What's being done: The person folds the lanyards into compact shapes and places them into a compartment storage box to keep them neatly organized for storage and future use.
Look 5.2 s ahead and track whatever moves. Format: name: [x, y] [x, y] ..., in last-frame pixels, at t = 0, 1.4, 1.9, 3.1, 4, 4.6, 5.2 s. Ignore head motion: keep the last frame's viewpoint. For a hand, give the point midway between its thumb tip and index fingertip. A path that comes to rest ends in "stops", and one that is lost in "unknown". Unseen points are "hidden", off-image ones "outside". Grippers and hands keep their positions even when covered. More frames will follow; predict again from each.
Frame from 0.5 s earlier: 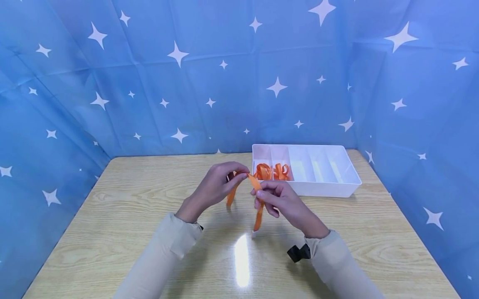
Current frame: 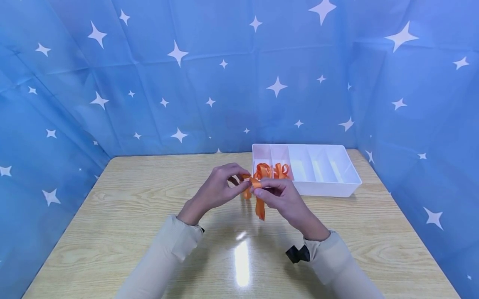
orange lanyard: [255, 186] [257, 186] [259, 189] [261, 198] [263, 194] stops
left hand: [257, 182] [259, 183] [262, 182] [266, 185] [273, 197] [273, 202] [272, 204]
right hand: [260, 192] [257, 189] [260, 189] [263, 183] [265, 179] stops

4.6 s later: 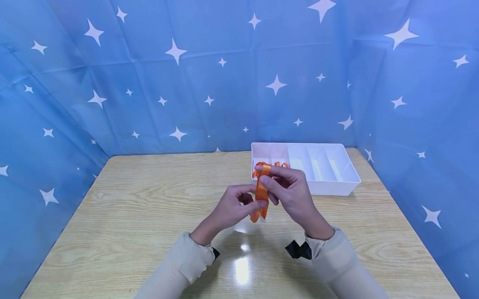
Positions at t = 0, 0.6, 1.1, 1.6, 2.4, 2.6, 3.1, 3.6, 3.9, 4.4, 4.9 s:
orange lanyard: [261, 191] [263, 191] [262, 190] [254, 188] [248, 182] [249, 182] [250, 180] [254, 182] stops
left hand: [272, 201] [271, 203] [270, 202] [260, 186] [248, 167] [248, 165] [254, 161] [262, 167] stops
right hand: [264, 175] [265, 176] [267, 182] [265, 189] [261, 195] [261, 196] [261, 184] [259, 185] [255, 187] [254, 195] [253, 196]

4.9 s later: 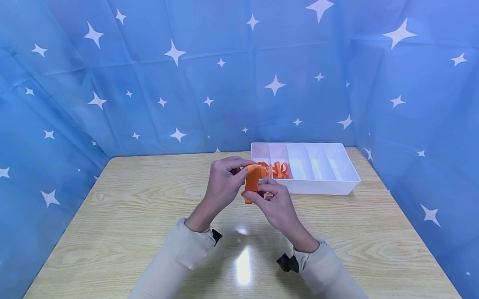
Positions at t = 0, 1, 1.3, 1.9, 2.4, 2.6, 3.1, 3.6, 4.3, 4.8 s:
orange lanyard: [252, 182] [252, 189] [255, 191] [258, 192] [259, 190] [259, 191] [260, 191] [264, 188] [263, 186] [260, 184]
left hand: [259, 166] [258, 167] [261, 170] [266, 179] [269, 178] [270, 183] [269, 185] [270, 187] [266, 192] [271, 193]
right hand: [252, 196] [253, 199] [256, 197] [261, 192] [260, 190] [261, 191] [262, 190] [269, 186] stops

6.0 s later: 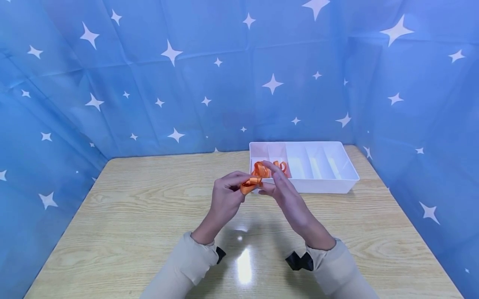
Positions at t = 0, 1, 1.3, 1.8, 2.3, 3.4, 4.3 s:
orange lanyard: [251, 184] [263, 166] [271, 163] [280, 159] [287, 159] [303, 165] [302, 170]
left hand: [260, 182] [277, 172] [283, 168] [290, 165] [296, 164] [308, 171] [308, 162]
right hand: [274, 167] [326, 155] [331, 154] [335, 161] [332, 165] stops

